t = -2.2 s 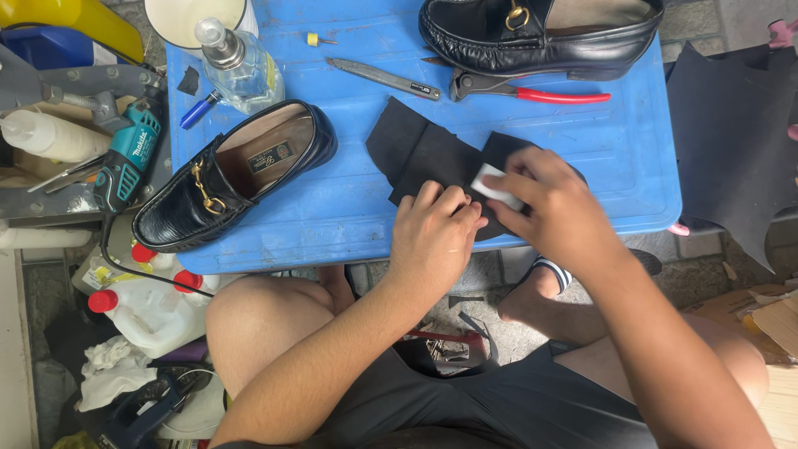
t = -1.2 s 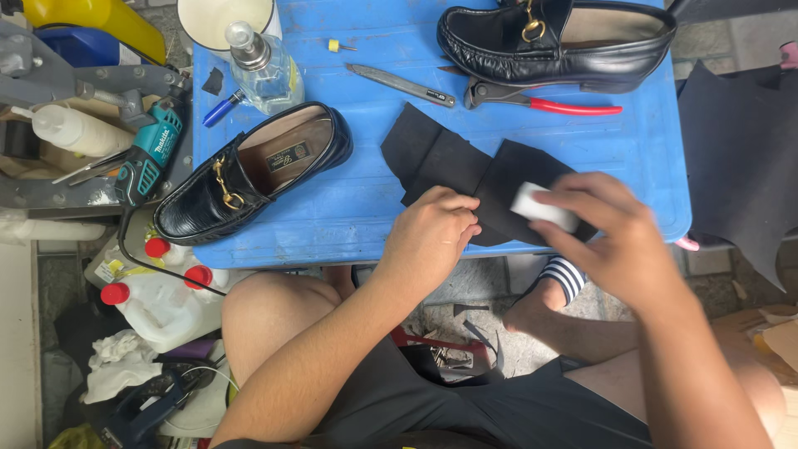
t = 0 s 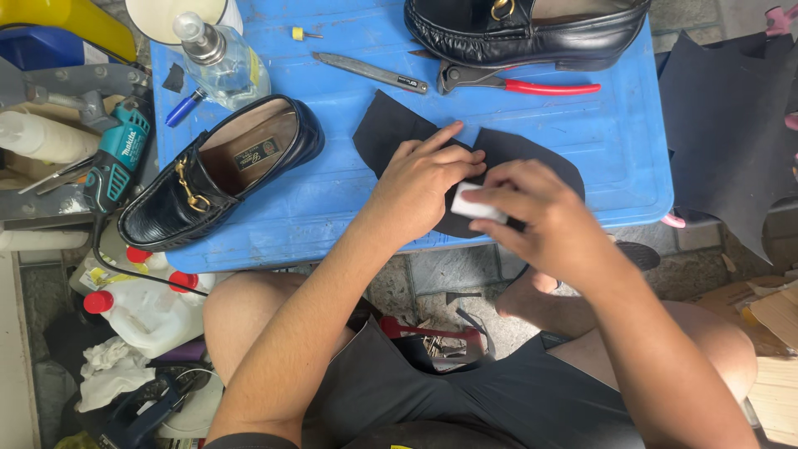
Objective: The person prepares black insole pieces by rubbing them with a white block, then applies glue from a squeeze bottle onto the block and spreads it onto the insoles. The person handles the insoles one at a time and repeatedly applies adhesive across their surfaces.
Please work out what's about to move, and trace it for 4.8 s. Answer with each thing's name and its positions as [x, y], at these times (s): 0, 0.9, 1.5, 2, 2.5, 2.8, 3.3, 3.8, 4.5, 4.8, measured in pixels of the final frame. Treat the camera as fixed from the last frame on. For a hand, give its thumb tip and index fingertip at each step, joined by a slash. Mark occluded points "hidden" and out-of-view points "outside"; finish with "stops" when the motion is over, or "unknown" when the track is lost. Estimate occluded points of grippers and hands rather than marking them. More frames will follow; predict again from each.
white sponge block: [479, 203] [558, 236] [583, 208] [660, 150] [669, 154] [692, 145] [598, 159] [443, 199] [427, 189] [487, 229]
large black sole piece: [530, 162] [527, 182] [523, 172] [582, 154] [587, 162] hidden hidden hidden hidden hidden
large black sole piece: [454, 222] [480, 225] [486, 225] [486, 225] [489, 207] [585, 162] [575, 153] stops
small black heel piece: [384, 128] [384, 128] [384, 128] [384, 128] [384, 128] [384, 128] [422, 136] [440, 225] [431, 226] [439, 220]
small black heel piece: hidden hidden hidden [445, 140] [445, 140] [445, 140] [424, 186] [397, 160] stops
left hand: [442, 182]/[479, 169] [506, 200]/[510, 124] [513, 181]/[497, 126] [560, 129]/[556, 89] [477, 268]/[501, 149] [586, 226]/[599, 93] [432, 181]/[411, 87] [454, 259]/[436, 116] [413, 244]/[402, 216] [408, 259]/[401, 228]
right hand: [486, 232]/[478, 199] [537, 248]/[559, 233] [579, 211]/[591, 195] [665, 159]/[672, 148] [676, 163]/[683, 155] [699, 159]/[709, 147] [601, 167]/[620, 151] [444, 223]/[436, 195] [430, 214]/[424, 185] [482, 249]/[472, 219]

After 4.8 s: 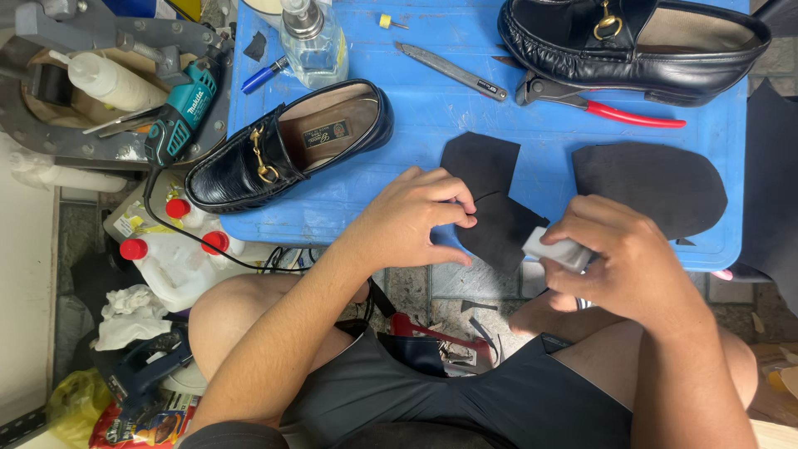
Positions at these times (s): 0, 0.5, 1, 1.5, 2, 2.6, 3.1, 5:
white sponge block: [556, 249] [575, 207] [525, 125] [485, 199] [349, 234] [54, 127] hidden [261, 202]
small black heel piece: [501, 231] [502, 226] [464, 152] [480, 148] stops
left hand: [464, 264]/[463, 232] [481, 267]/[482, 220] [459, 194]/[441, 152] [103, 126]/[89, 114] [318, 264]/[317, 220] [77, 133]/[42, 132] [188, 101]/[195, 103] [277, 217]/[247, 199]
right hand: [546, 268]/[544, 237] [565, 224]/[576, 202] [529, 147]/[554, 147] [479, 209]/[510, 189] [374, 261]/[399, 213] [369, 243]/[373, 227] [361, 244]/[360, 236] unknown

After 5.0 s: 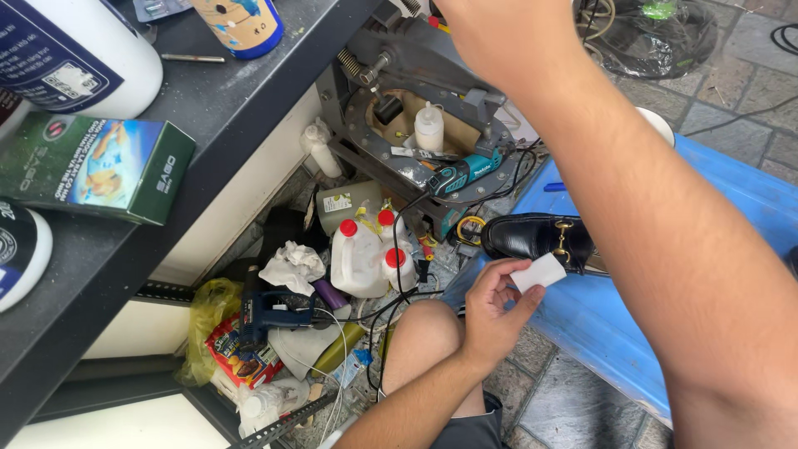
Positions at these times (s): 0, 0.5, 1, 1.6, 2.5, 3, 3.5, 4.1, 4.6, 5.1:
white sponge block: [537, 273] [530, 274] [569, 302] [729, 444] [717, 434] [722, 447] stops
left hand: [540, 290]/[528, 264] [531, 284]/[522, 260] [565, 319]/[553, 294] outside/[732, 426] [693, 441]/[725, 417] outside/[726, 431] stops

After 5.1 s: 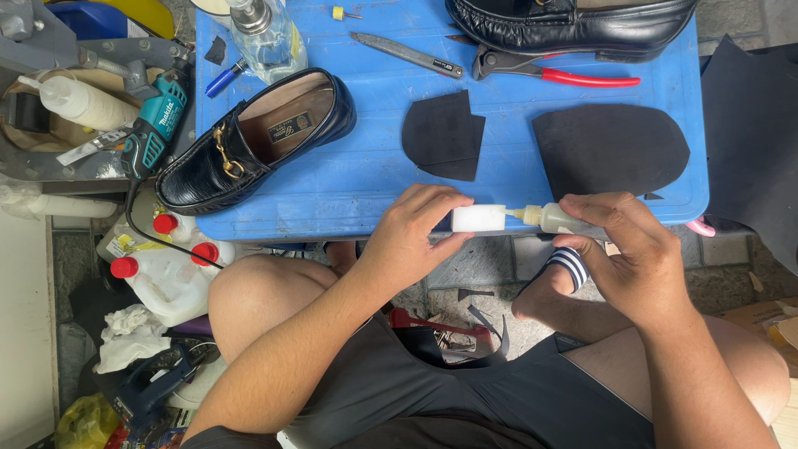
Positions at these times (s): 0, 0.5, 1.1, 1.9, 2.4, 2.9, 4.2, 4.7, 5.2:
white sponge block: [478, 218] [477, 218] [476, 217] [477, 213] [471, 214] [471, 214] [473, 205] stops
small clear glue squeeze bottle: [567, 220] [568, 220] [565, 226] [571, 215] [569, 207] [564, 218] [555, 193] [552, 199] [558, 200]
right hand: [554, 240]/[565, 208] [554, 241]/[567, 207] [551, 248]/[560, 213] [561, 238]/[574, 196] [559, 229]/[574, 191] [556, 240]/[570, 194] [541, 215]/[555, 179] [539, 220]/[553, 184] [546, 221]/[558, 186]

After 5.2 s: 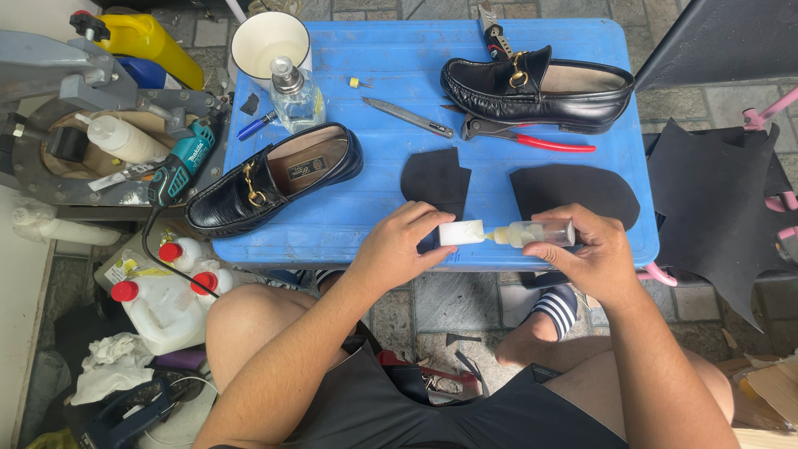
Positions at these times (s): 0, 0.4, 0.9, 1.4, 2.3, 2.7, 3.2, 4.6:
white sponge block: [461, 233] [463, 233] [461, 232] [460, 231] [459, 227] [473, 216] [482, 214] [481, 211]
small clear glue squeeze bottle: [536, 233] [531, 233] [537, 233] [537, 233] [537, 229] [545, 214] [547, 210] [551, 213]
left hand: [454, 251]/[451, 219] [454, 250]/[452, 221] [453, 250]/[451, 221] [452, 249]/[450, 220] [453, 246]/[447, 217] [477, 240]/[459, 217] [486, 238]/[467, 212] [484, 233]/[466, 208]
right hand: [526, 250]/[536, 221] [521, 252]/[532, 221] [527, 251]/[537, 220] [527, 251]/[538, 222] [526, 246]/[539, 216] [535, 228]/[549, 203] [535, 220]/[551, 200] [538, 225]/[555, 203]

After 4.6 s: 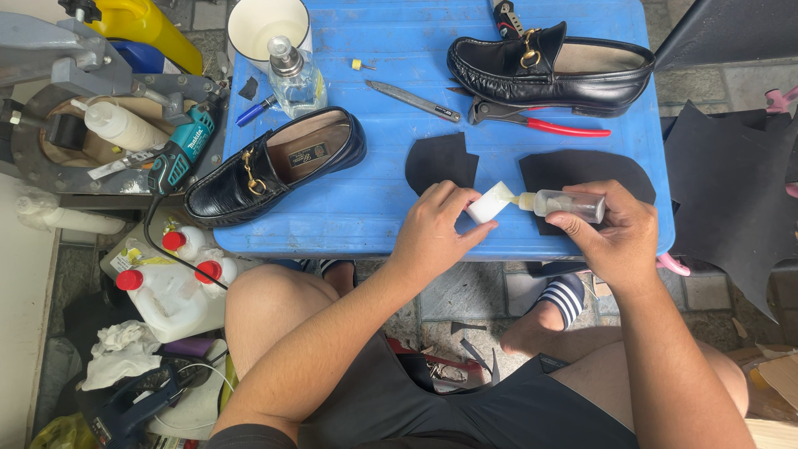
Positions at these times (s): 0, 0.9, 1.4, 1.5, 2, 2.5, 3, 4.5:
white sponge block: [490, 202] [491, 201] [491, 202] [492, 202] [491, 201] [486, 202] [483, 199] [631, 213]
small clear glue squeeze bottle: [564, 205] [566, 204] [568, 202] [569, 203] [559, 201] [571, 122] [520, 114] [510, 115]
large black sole piece: [586, 172] [586, 172] [586, 172] [586, 172] [586, 172] [586, 172] [586, 172] [619, 181]
left hand: [493, 225]/[475, 199] [493, 223]/[476, 195] [492, 224]/[477, 197] [492, 224]/[477, 197] [489, 224]/[474, 197] [486, 225]/[471, 197] [484, 221]/[468, 194] [556, 192]/[529, 149]
right hand: [550, 216]/[568, 194] [552, 214]/[571, 193] [555, 212]/[575, 192] [557, 210]/[574, 191] [557, 220]/[580, 197] [558, 141]/[580, 122] [510, 139]/[531, 111] [658, 217]/[648, 207]

